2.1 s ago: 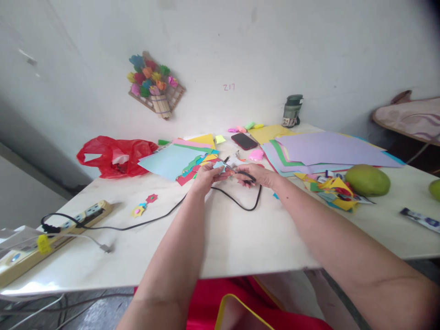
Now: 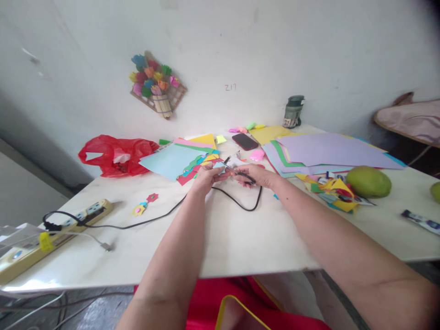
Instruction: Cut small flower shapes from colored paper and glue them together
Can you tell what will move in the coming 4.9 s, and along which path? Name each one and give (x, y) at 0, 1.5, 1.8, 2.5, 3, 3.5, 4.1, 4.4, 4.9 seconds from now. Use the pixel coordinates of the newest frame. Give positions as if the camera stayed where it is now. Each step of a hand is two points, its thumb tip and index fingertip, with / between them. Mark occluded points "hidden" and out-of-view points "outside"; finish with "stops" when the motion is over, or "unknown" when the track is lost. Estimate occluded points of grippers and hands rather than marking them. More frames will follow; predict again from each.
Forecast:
black-handled scissors: (235, 171) (239, 158) (238, 159) (241, 157) (239, 160) (238, 159) (238, 161) stops
small light blue paper piece: (221, 168) (228, 164) (227, 166) (230, 166) (230, 169) (229, 168) (229, 169) (229, 169) (226, 170)
right hand: (232, 179)/(234, 179) (229, 169)/(235, 162) (229, 170)/(234, 163) (233, 167)/(236, 160) (232, 170)/(234, 160) (230, 167)/(235, 160) (233, 173)/(232, 161) (230, 172)/(232, 161) (229, 173)/(233, 168)

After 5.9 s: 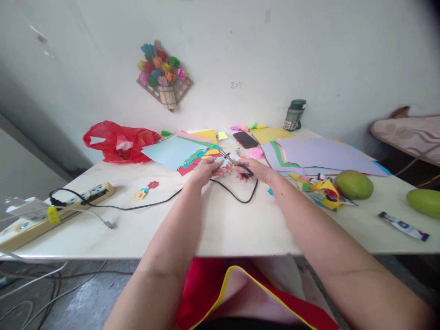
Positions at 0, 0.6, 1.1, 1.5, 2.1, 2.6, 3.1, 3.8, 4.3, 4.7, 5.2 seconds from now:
black-handled scissors: (234, 162) (234, 164) (234, 165) (234, 164) (234, 164) (239, 156) (238, 156) (240, 153) (237, 154) (237, 160) (235, 162)
right hand: (230, 170)/(237, 173) (231, 171)/(237, 174) (232, 170)/(238, 174) (231, 172)/(237, 174) (231, 172)/(237, 174) (231, 165)/(235, 158) (234, 166)/(233, 156) (230, 162)/(236, 154) (229, 165)/(232, 156) (230, 167)/(233, 165) (234, 172)/(236, 173)

